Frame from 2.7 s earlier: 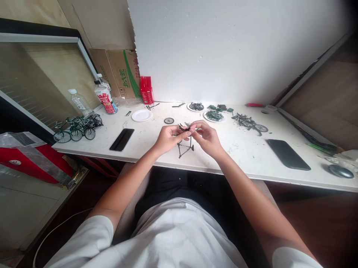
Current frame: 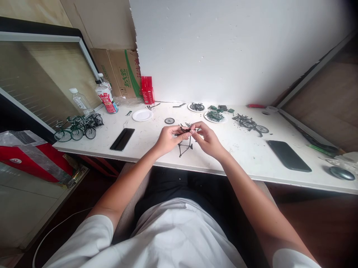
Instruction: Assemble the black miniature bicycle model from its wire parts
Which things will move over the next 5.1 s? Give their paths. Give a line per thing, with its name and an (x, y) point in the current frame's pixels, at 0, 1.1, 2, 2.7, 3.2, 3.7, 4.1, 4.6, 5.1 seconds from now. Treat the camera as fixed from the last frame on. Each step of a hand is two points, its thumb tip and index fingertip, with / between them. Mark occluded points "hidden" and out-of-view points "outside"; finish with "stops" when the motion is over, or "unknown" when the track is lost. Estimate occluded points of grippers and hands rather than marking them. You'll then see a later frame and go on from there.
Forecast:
black miniature bicycle frame: (185, 144) (184, 142) (182, 138) (175, 140) (172, 145) stops
small thin screwdriver: hidden hidden (201, 142) (204, 139) (195, 131) (189, 135) (189, 136) (189, 138) (189, 139)
left hand: (192, 135)/(191, 131) (192, 136)/(192, 131) (187, 131)/(185, 130) (178, 131)/(179, 133) (179, 135)/(181, 139) (181, 138)/(181, 142) (181, 138)/(181, 142) (182, 140)/(180, 145) (183, 141)/(176, 147)
right hand: (191, 131)/(190, 131) (191, 132)/(190, 133) (201, 123)/(200, 126) (200, 141)/(200, 141) (196, 128)/(194, 131) (190, 134)/(189, 135) (189, 135)/(188, 135) (188, 135)/(189, 140) (188, 134)/(192, 143)

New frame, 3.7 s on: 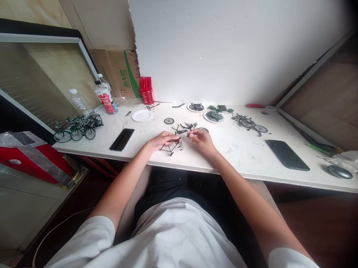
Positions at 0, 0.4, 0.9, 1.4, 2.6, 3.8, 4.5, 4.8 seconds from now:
right hand: (189, 134)/(188, 134) (188, 135)/(188, 135) (187, 135)/(189, 140) (187, 134)/(191, 143) stops

